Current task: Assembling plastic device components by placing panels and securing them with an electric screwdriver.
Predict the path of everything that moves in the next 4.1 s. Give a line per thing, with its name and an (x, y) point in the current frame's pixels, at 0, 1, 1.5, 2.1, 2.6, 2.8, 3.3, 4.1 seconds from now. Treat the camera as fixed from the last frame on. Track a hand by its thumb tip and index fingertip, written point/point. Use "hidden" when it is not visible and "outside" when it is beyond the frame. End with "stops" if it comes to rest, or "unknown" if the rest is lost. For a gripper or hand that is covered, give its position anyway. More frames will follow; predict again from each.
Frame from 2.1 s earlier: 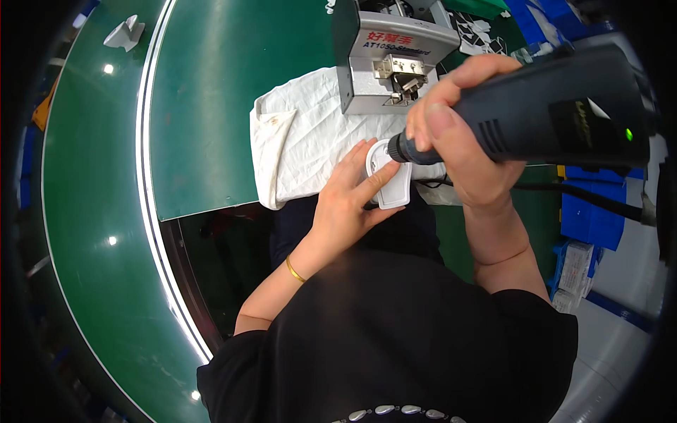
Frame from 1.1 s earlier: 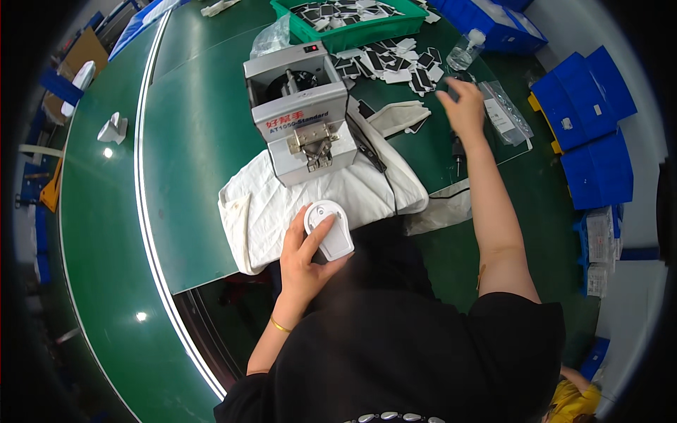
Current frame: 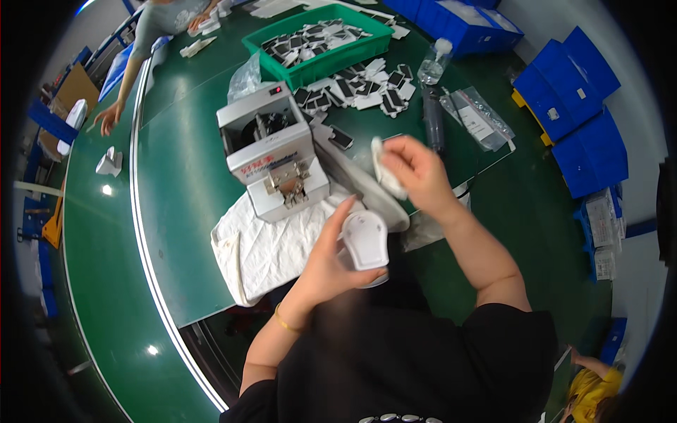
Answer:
white plastic device housing: (365, 241) (306, 258) (310, 271) (310, 270) (308, 272) (310, 271) (307, 268) (313, 276)
small white wiping cloth: (386, 171) (448, 49) (339, 304) (339, 301) (288, 261) (284, 255) (359, 213) (362, 153)
left hand: (380, 276)/(354, 202) (331, 282)/(262, 223) (327, 291)/(279, 246) (327, 288)/(279, 250) (327, 289)/(273, 248) (327, 289)/(274, 247) (326, 286)/(270, 247) (323, 296)/(283, 254)
right hand: (384, 160)/(382, 152) (449, 38)/(447, 33) (345, 291)/(322, 290) (350, 286)/(325, 286) (314, 258)/(290, 258) (308, 256)/(286, 255) (357, 190)/(343, 188) (308, 249)/(303, 243)

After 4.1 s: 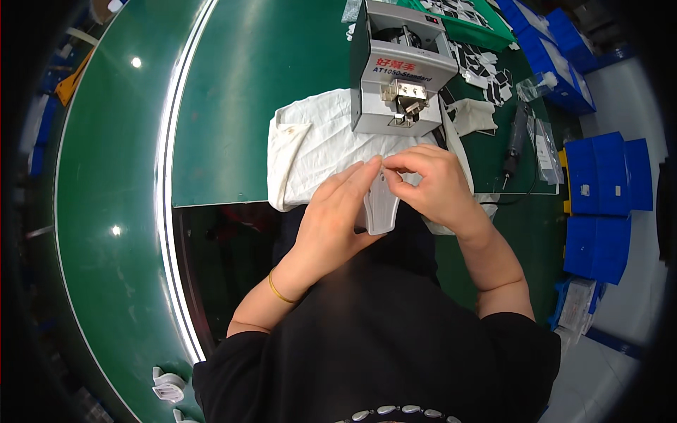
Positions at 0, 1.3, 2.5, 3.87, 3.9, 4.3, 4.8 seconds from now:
white plastic device housing: (380, 201) (143, 106) (139, 88) stops
white plastic device housing: (168, 386) (168, 386) (467, 201) (389, 178) (389, 178) (393, 170) (397, 165)
left hand: (376, 228)/(379, 160) (146, 123)/(134, 124) (419, 239)/(450, 154) (377, 227)/(383, 156) (376, 228)/(382, 156) (382, 222)/(390, 155) (384, 222)/(393, 152)
right hand: (391, 170)/(390, 162) (375, 189)/(366, 166) (435, 204)/(423, 159) (396, 13)/outside (394, 12)/outside (416, 26)/(415, 3) (426, 13)/outside

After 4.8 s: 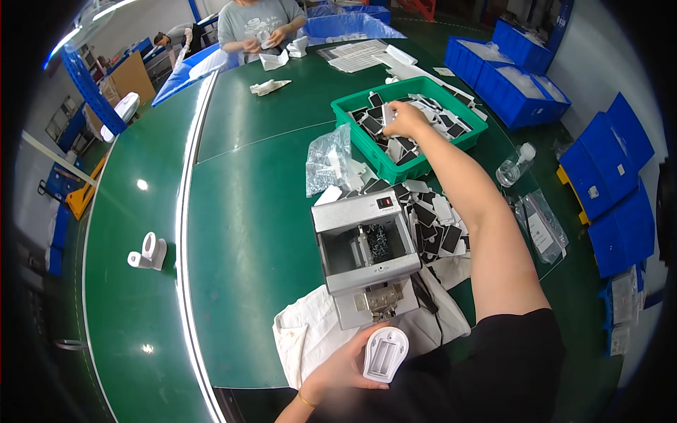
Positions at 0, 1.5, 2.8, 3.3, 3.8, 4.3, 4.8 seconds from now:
dark electric screwdriver: (518, 215) (518, 215) (518, 215) (518, 215) (518, 215) (515, 227) (469, 261)
white plastic device housing: (385, 353) (378, 383) (383, 411) (388, 396) (385, 390) (375, 395) (380, 382)
bunch of white battery covers: (389, 115) (440, 261) stops
white battery cover: hidden (430, 189) (391, 388) (391, 368) (387, 365) (377, 361) (389, 365)
left hand: (387, 388)/(385, 324) (391, 385)/(351, 328) (387, 385)/(370, 346) (402, 392)/(372, 338) (410, 382)/(358, 333) (401, 382)/(356, 330) (395, 376)/(392, 350)
right hand: (387, 134)/(389, 107) (423, 200)/(418, 176) (393, 380)/(394, 333) (392, 355)/(393, 319) (458, 288)/(459, 260) (505, 236)/(502, 227) (444, 284)/(455, 236)

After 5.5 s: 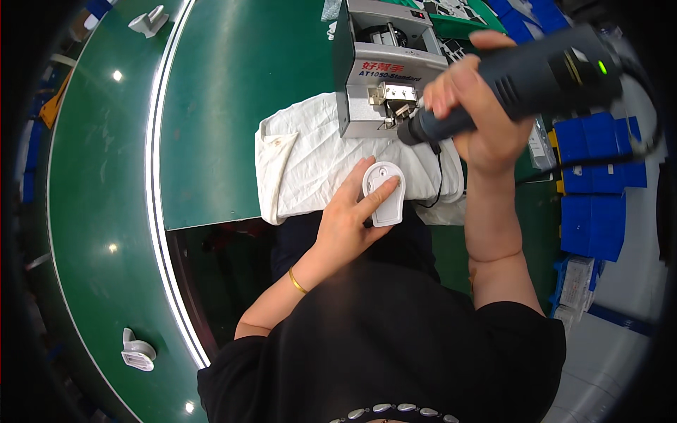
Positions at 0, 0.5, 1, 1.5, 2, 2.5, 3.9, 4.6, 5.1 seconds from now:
dark electric screwdriver: (508, 87) (497, 135) (474, 118) (519, 117) (516, 132) (508, 127) stops
white plastic device housing: (384, 194) (376, 192) (372, 190) (393, 196) (361, 216) (110, 143) (136, 88) stops
white plastic device housing: (137, 351) (137, 351) (137, 351) (137, 351) (137, 351) (137, 351) (439, 198) (411, 187) (404, 198)
white battery cover: hidden hidden hidden hidden hidden hidden (442, 91) (446, 130) (400, 205)
left hand: (385, 221)/(398, 181) (386, 222)/(398, 181) (387, 223)/(398, 181) (388, 223)/(400, 181) (353, 205)/(370, 186) (125, 149)/(114, 156) (408, 232)/(394, 148) (404, 228)/(373, 143) (402, 236)/(380, 152)
right hand: (460, 78)/(467, 30) (440, 139)/(465, 78) (420, 139)/(442, 95) (422, 129)/(438, 80) (505, 116)/(511, 113) (508, 94)/(516, 91) (445, 100)/(454, 96) (464, 131)/(459, 103) (403, 193)/(400, 174)

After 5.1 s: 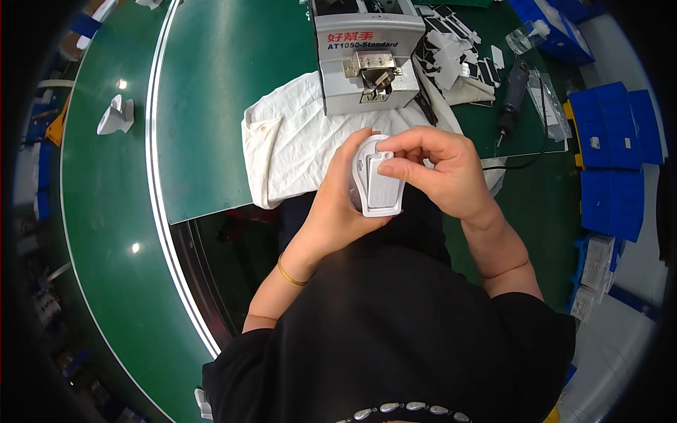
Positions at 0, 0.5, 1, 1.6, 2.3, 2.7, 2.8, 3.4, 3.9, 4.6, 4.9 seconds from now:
white plastic device housing: (378, 177) (377, 178) (372, 179) (377, 174) (382, 174) (462, 133) (481, 148) (473, 136) (442, 131) (368, 181) (372, 178)
small white wiping cloth: (468, 92) (468, 92) (468, 92) (468, 92) (470, 67) (491, 84) (535, 88) (546, 35) (541, 35) (417, 149) (376, 149)
white battery cover: (383, 183) (379, 184) (373, 186) (376, 180) (376, 182) (462, 138) (484, 150) (462, 146) (440, 139) (371, 186) (374, 183)
left hand: (394, 214)/(363, 129) (377, 192)/(354, 126) (363, 170)/(343, 123) (384, 207)/(363, 142) (380, 199)/(365, 137) (461, 172)/(471, 80) (479, 185)/(490, 98) (462, 182)/(456, 83) (444, 175)/(431, 74) (375, 205)/(357, 144) (376, 201)/(356, 141)
right hand: (385, 170)/(380, 151) (387, 171)/(387, 108) (377, 202)/(388, 112) (413, 113)/(409, 102) (485, 84)/(485, 80) (487, 105)/(482, 101) (498, 113)/(497, 100) (542, 30)/(538, 24) (547, 32)/(543, 26) (402, 191)/(381, 185) (409, 162)/(380, 153)

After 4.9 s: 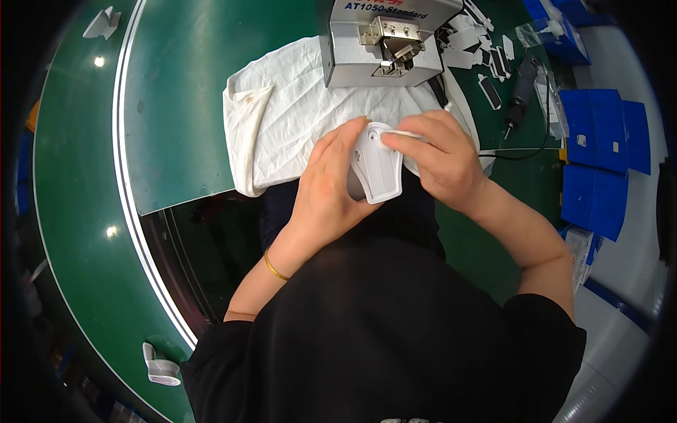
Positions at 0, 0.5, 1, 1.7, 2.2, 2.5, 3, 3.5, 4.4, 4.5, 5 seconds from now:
dark electric screwdriver: (520, 93) (520, 93) (520, 92) outside outside (574, 96) (556, 114) (545, 105) (527, 87) (517, 90) (513, 101)
white plastic device housing: (377, 163) (375, 163) (382, 160) (381, 159) (385, 156) (385, 156) (386, 157) (387, 156) (357, 148) (338, 140) (96, 102)
small white wiping cloth: (402, 135) (482, 63) (462, 54) stops
left hand: (377, 189)/(363, 120) (383, 188)/(345, 101) (387, 188)/(372, 116) (378, 186)/(370, 113) (380, 191)/(410, 146) (380, 192)/(406, 143) (381, 191)/(404, 146) (382, 190)/(404, 145) (357, 176)/(380, 161) (300, 156)/(308, 128) (111, 107)/(97, 121)
right hand: (420, 148)/(391, 137) (477, 53)/(490, 36) (510, 81)/(523, 86) outside unknown

